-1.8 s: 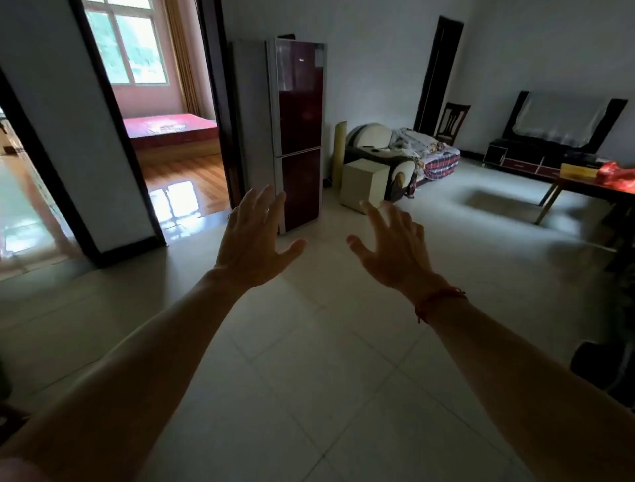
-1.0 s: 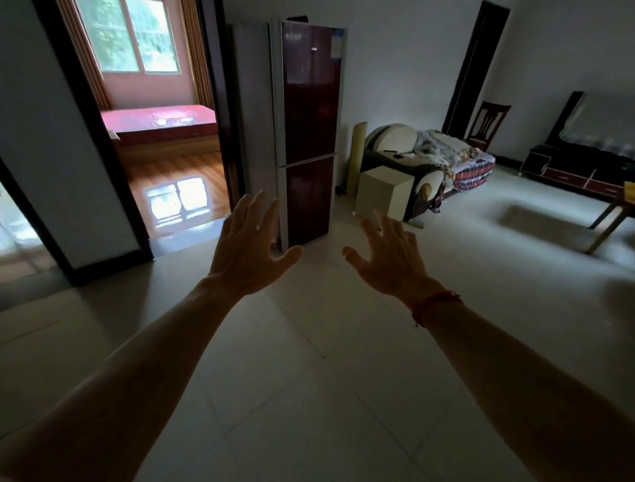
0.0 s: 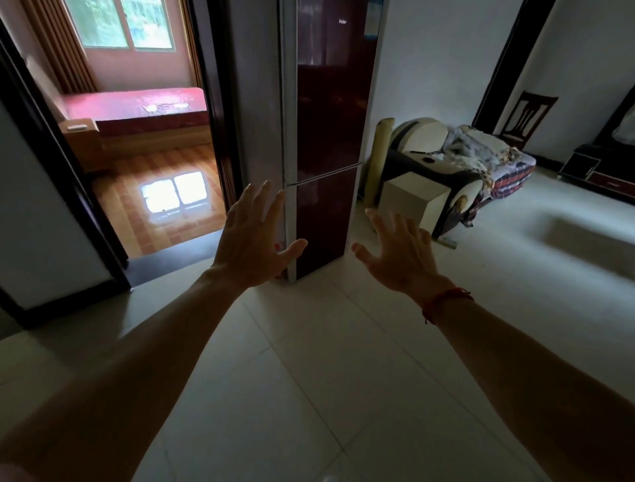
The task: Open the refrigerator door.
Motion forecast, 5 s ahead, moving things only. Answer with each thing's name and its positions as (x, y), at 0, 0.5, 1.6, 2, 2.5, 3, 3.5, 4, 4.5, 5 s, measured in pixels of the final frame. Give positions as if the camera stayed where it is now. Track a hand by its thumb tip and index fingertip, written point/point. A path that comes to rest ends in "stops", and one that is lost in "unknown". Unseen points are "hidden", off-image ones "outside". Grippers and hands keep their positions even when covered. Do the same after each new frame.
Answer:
maroon upper refrigerator door: (332, 87) (332, 87) (332, 87) (332, 87) (332, 87) (333, 72) (334, 71) (338, 73) (350, 72) (380, 86)
left hand: (304, 238)/(279, 195) (306, 165)/(286, 140) (289, 114)/(279, 98) (292, 107)/(281, 94) (294, 90)/(281, 79) (284, 68)/(280, 71) (283, 72)/(285, 78) (300, 78)/(299, 82) (337, 94)/(334, 89) (354, 98)/(353, 91)
right hand: (354, 243)/(371, 208) (346, 168)/(356, 146) (312, 120)/(322, 105) (312, 113)/(322, 99) (303, 108)/(316, 88) (281, 106)/(304, 80) (280, 103)/(303, 80) (291, 107)/(316, 86) (327, 111)/(345, 93) (371, 114)/(386, 103)

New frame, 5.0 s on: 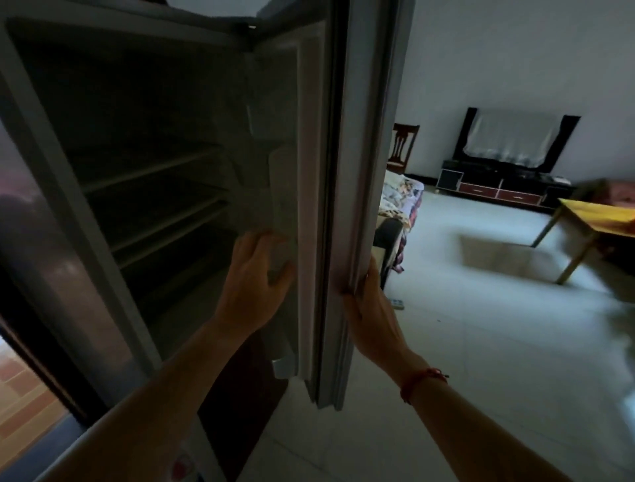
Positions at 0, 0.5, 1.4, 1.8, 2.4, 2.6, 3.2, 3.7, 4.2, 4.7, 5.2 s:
maroon upper refrigerator door: (317, 194) (343, 182) (361, 165) (363, 156) (366, 153) (367, 152) (368, 160) stops
left hand: (293, 263)/(280, 240) (318, 249)/(317, 236) (394, 227)/(396, 212) (401, 217)/(411, 195) (409, 215)/(415, 188) (413, 213)/(415, 185) (371, 217)/(355, 196) (282, 215)/(255, 185) (217, 236)/(190, 191) (258, 231)/(228, 189) (329, 225)/(306, 190)
right hand: (342, 286)/(364, 250) (387, 269)/(421, 238) (434, 218)/(452, 200) (437, 197)/(445, 187) (439, 193)/(446, 182) (438, 195)/(446, 185) (402, 198)/(422, 177) (323, 208)/(341, 168) (267, 230)/(278, 182) (302, 224)/(311, 181) (368, 227)/(381, 186)

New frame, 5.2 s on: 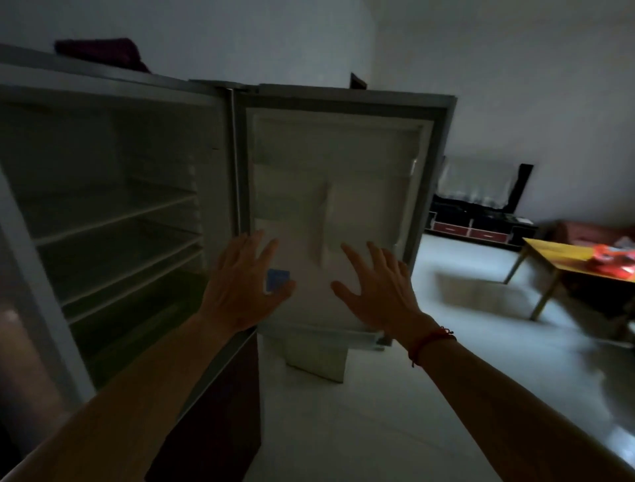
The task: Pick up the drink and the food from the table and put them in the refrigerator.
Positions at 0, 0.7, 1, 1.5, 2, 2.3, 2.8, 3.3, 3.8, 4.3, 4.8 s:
left hand: (293, 281)/(272, 244) (423, 341)/(413, 289) (524, 390)/(506, 324) outside/(604, 367) outside outside outside/(633, 306) outside outside outside outside
right hand: (333, 282)/(346, 241) (483, 364)/(519, 322) (634, 444)/outside outside outside outside outside outside outside outside outside

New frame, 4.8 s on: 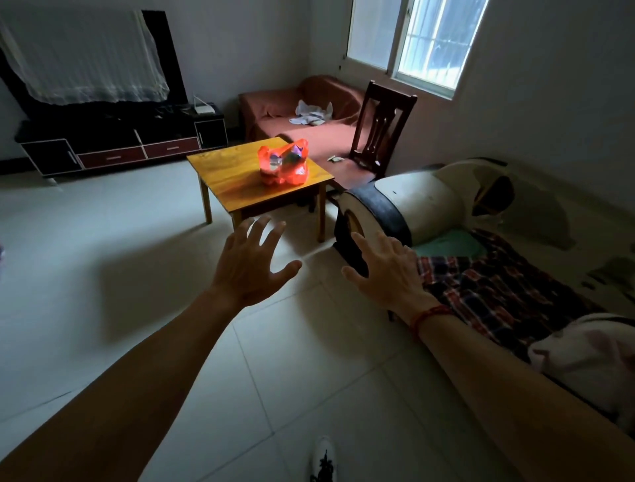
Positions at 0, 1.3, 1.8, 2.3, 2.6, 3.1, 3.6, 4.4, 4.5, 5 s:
purple and blue drink can: hidden (276, 156) (276, 156) (276, 156) (276, 156) (276, 156) (276, 153) (276, 156) (276, 155) (274, 129)
clear and white packet of brown food: hidden (276, 163) (276, 163) (276, 163) (276, 163) (276, 163) (275, 162) (274, 165) (274, 164) (279, 147)
left hand: (298, 263)/(280, 228) (283, 126)/(273, 117) (280, 117)/(269, 113) (276, 119)/(267, 116) (277, 121)/(270, 119) (278, 140)/(278, 143) (276, 151)/(275, 152) (280, 155)/(272, 156) (279, 154)/(272, 154) (277, 130)/(272, 126)
right hand: (346, 268)/(357, 233) (304, 136)/(309, 122) (298, 127)/(300, 117) (291, 127)/(293, 120) (289, 129)/(291, 123) (283, 148)/(283, 146) (279, 161)/(282, 165) (273, 164)/(282, 165) (274, 163)/(281, 163) (283, 146)/(283, 147)

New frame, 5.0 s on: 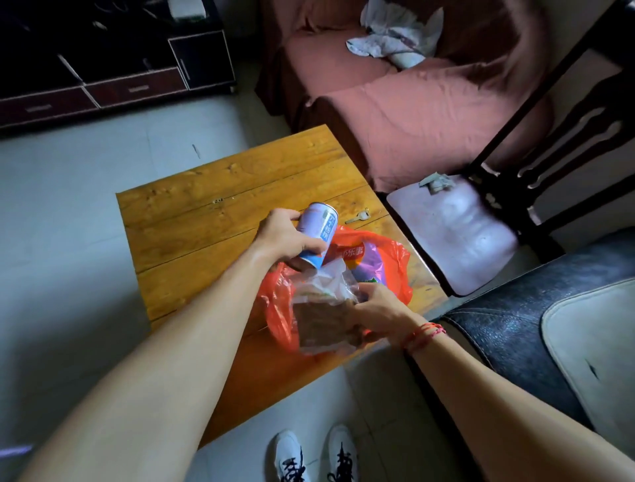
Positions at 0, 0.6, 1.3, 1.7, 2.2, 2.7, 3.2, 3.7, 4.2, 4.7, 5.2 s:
purple and blue drink can: (316, 235) (236, 19) hidden hidden hidden hidden hidden hidden hidden hidden hidden
clear and white packet of brown food: (325, 310) (437, 111) hidden hidden hidden hidden hidden hidden hidden hidden hidden
left hand: (328, 250)/(312, 231) (267, 11)/(263, 34) unknown
right hand: (342, 317)/(338, 309) (471, 172)/(463, 115) unknown

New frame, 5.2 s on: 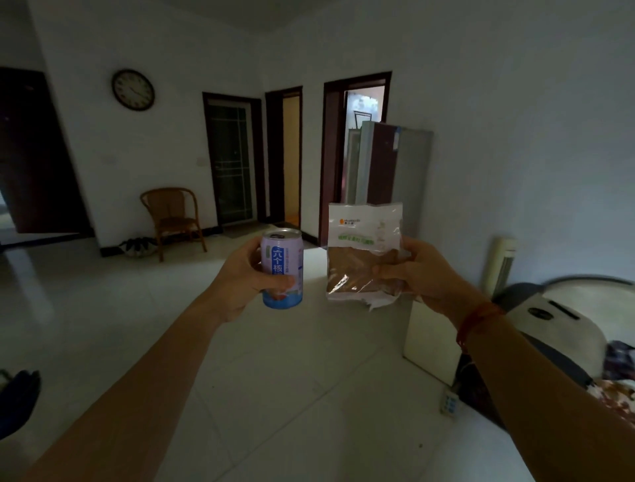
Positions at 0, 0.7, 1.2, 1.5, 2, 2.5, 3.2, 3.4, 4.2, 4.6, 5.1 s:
purple and blue drink can: (282, 268) (278, 207) (265, 190) (270, 190) (283, 181) (286, 178) (306, 173) (315, 169) (352, 158) (361, 155) (369, 155)
clear and white packet of brown food: (364, 254) (321, 203) (297, 189) (299, 188) (308, 179) (308, 179) (323, 173) (331, 169) (364, 157) (373, 155) (379, 154)
left hand: (291, 286)/(285, 247) (283, 216)/(279, 198) (268, 196)/(266, 184) (272, 194)/(271, 184) (284, 185)/(282, 177) (287, 181)/(286, 174) (306, 176)/(307, 170) (315, 172)/(317, 166) (352, 160)/(354, 155) (362, 157)/(363, 152) (369, 158)/(370, 153)
right hand: (375, 275)/(373, 248) (327, 212)/(325, 199) (300, 196)/(301, 187) (300, 194)/(302, 186) (310, 183)/(311, 178) (309, 182)/(310, 177) (323, 176)/(325, 172) (332, 172)/(333, 168) (363, 160)/(367, 156) (371, 157)/(375, 153) (378, 157)/(380, 153)

